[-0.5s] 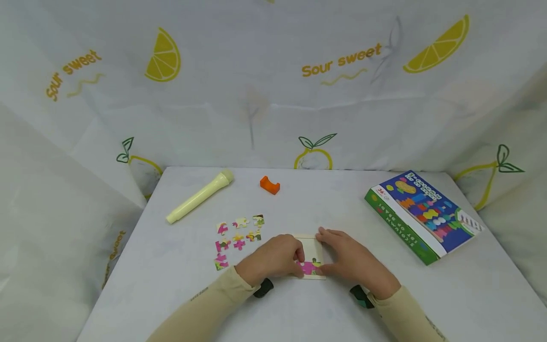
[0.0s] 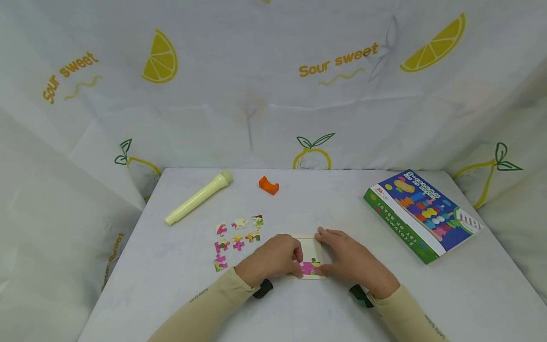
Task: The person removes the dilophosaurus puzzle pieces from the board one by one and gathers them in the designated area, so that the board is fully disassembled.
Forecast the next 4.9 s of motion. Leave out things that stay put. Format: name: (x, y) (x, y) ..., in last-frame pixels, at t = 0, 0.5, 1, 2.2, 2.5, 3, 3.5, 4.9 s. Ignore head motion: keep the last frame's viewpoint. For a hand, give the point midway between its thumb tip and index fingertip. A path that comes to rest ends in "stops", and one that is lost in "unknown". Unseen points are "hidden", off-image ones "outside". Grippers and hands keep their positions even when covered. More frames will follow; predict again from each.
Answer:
pink puzzle piece: (307, 268) (306, 268) (306, 267) (247, 256) (237, 257) stops
left hand: (308, 272) (307, 271) (309, 270) (252, 253) (242, 255) (244, 255) (255, 247) (322, 269)

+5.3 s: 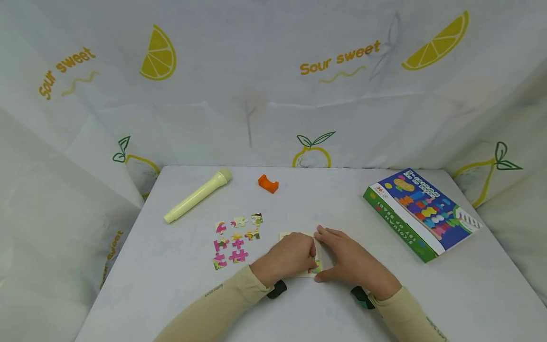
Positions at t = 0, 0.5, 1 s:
left hand: (321, 266) (322, 262) (316, 255)

